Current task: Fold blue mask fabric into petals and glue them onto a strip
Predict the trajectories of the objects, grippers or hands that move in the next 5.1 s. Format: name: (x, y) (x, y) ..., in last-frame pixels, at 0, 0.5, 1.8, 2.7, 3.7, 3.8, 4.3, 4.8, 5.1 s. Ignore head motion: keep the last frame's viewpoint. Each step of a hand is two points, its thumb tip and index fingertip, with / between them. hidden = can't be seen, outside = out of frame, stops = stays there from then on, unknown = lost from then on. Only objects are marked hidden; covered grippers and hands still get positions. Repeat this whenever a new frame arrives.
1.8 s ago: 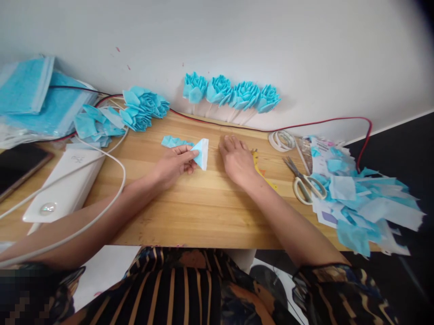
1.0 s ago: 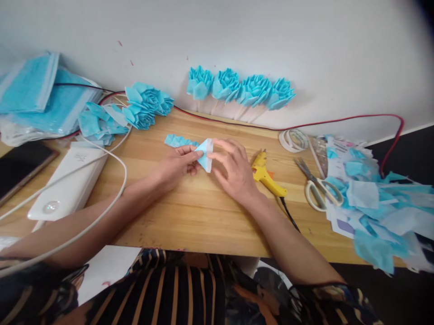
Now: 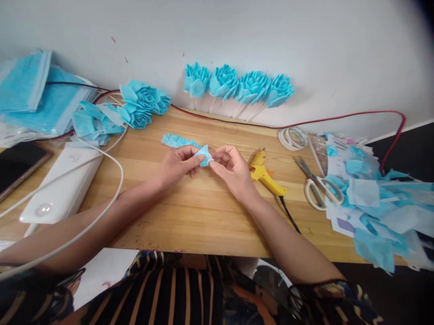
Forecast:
yellow hot glue gun: (264, 175) (264, 175) (264, 175) (264, 175) (254, 183) (249, 183) (248, 182) (250, 183) (252, 184)
left hand: (208, 157)/(201, 161) (210, 159)/(203, 165) (210, 164)/(201, 168) (203, 161)/(196, 166) stops
right hand: (209, 163)/(215, 153) (210, 163)/(221, 131) (211, 164)/(214, 138) (266, 159)/(263, 136) (246, 185)/(242, 157) (242, 187)/(238, 157) (239, 187)/(239, 156) (242, 189)/(245, 155) (243, 190)/(250, 156)

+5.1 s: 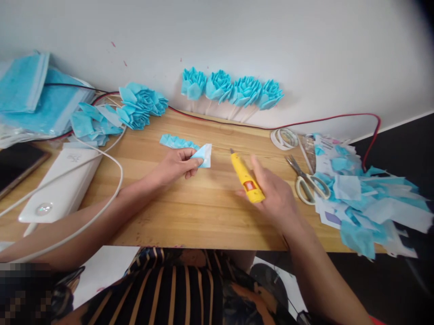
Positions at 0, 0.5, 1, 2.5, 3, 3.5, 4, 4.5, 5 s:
yellow hot glue gun: (247, 180) (274, 175) stops
right hand: (239, 186)/(245, 154) (274, 176)/(270, 160) (220, 143)/(212, 145) (210, 165)/(215, 169) (211, 164)/(218, 168) (212, 162)/(218, 167) (212, 163)/(217, 167) (218, 154)/(212, 155) (217, 156)/(215, 156)

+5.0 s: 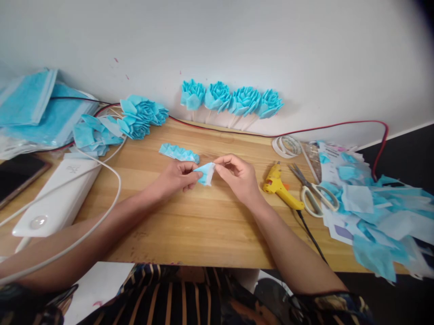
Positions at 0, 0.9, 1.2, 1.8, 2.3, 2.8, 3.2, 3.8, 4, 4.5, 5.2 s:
folded blue and white fabric petal: (205, 173) (199, 161) (202, 161) (203, 162) (204, 162) (204, 163) (203, 163) (203, 164) (202, 164) (203, 164) (206, 166)
left hand: (204, 175)/(193, 183) (200, 162)/(191, 168) (202, 165)/(194, 170) (202, 167)/(194, 175) (204, 169)/(195, 178) (204, 169)/(194, 179) (208, 172)/(196, 178) (202, 172)/(193, 178) (200, 171)/(191, 178) (201, 172)/(193, 178) (205, 171)/(195, 181)
right hand: (215, 166)/(214, 166) (213, 171)/(209, 169) (209, 171)/(207, 173) (208, 171)/(211, 172) (208, 170)/(211, 172) (208, 170)/(212, 172) (208, 170)/(212, 173) (207, 171)/(211, 173) (207, 172)/(211, 172) (204, 174)/(208, 152) (204, 173)/(208, 151)

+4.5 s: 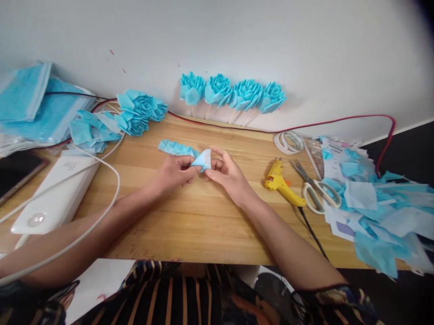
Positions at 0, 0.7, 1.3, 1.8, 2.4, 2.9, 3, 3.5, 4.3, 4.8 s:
folded blue and white fabric petal: (203, 161) (206, 162) (205, 165) (206, 169) (208, 172) (205, 173) (204, 173) (207, 173) (204, 172) (202, 169)
right hand: (204, 171)/(208, 148) (204, 170)/(208, 147) (217, 158)/(212, 149) (214, 163)/(212, 164) (210, 170)/(205, 153) (215, 168)/(204, 155) (215, 168)/(203, 155) (213, 171)/(207, 147) (218, 170)/(205, 152) (218, 170)/(206, 149)

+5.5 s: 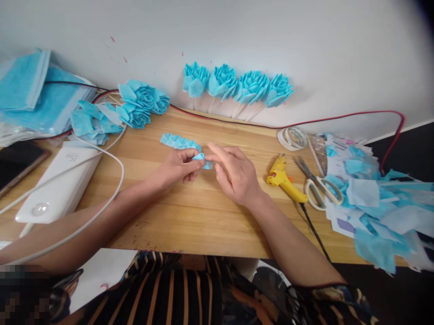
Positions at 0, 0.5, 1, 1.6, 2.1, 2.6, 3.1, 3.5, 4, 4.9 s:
folded blue and white fabric petal: (202, 161) (205, 161) (207, 162) (209, 160) (208, 158) (205, 158) (207, 161) (211, 161) (211, 157) (211, 164)
left hand: (207, 163)/(198, 169) (208, 164)/(201, 168) (207, 165)/(199, 170) (205, 155)/(201, 158) (201, 149)/(201, 152) (209, 164)/(202, 164) (208, 168)/(201, 170) (212, 168)/(207, 165) (211, 169)/(201, 170) (209, 173)/(199, 174)
right hand: (219, 167)/(205, 142) (216, 158)/(214, 168) (211, 165)/(214, 169) (215, 164)/(218, 167) (215, 162)/(219, 167) (211, 163)/(215, 168) (216, 161)/(211, 149) (214, 165)/(211, 145) (213, 160)/(214, 140) (216, 158)/(214, 140)

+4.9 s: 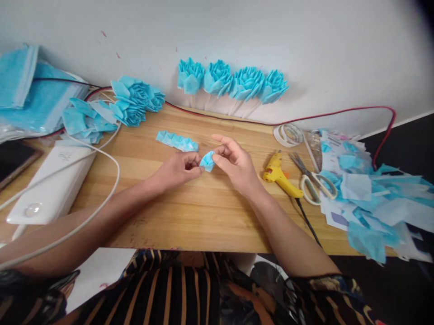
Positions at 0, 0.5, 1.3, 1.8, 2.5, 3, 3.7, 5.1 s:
left hand: (205, 171)/(195, 172) (205, 170)/(196, 171) (206, 160)/(201, 165) (202, 156)/(197, 159) (202, 149)/(201, 145) (203, 160)/(199, 162) stops
right hand: (212, 155)/(210, 137) (209, 163)/(205, 138) (209, 166)/(205, 137) (212, 158)/(207, 135) (206, 164)/(210, 164) (207, 163)/(208, 159) (207, 165)/(205, 151) (208, 164)/(205, 145)

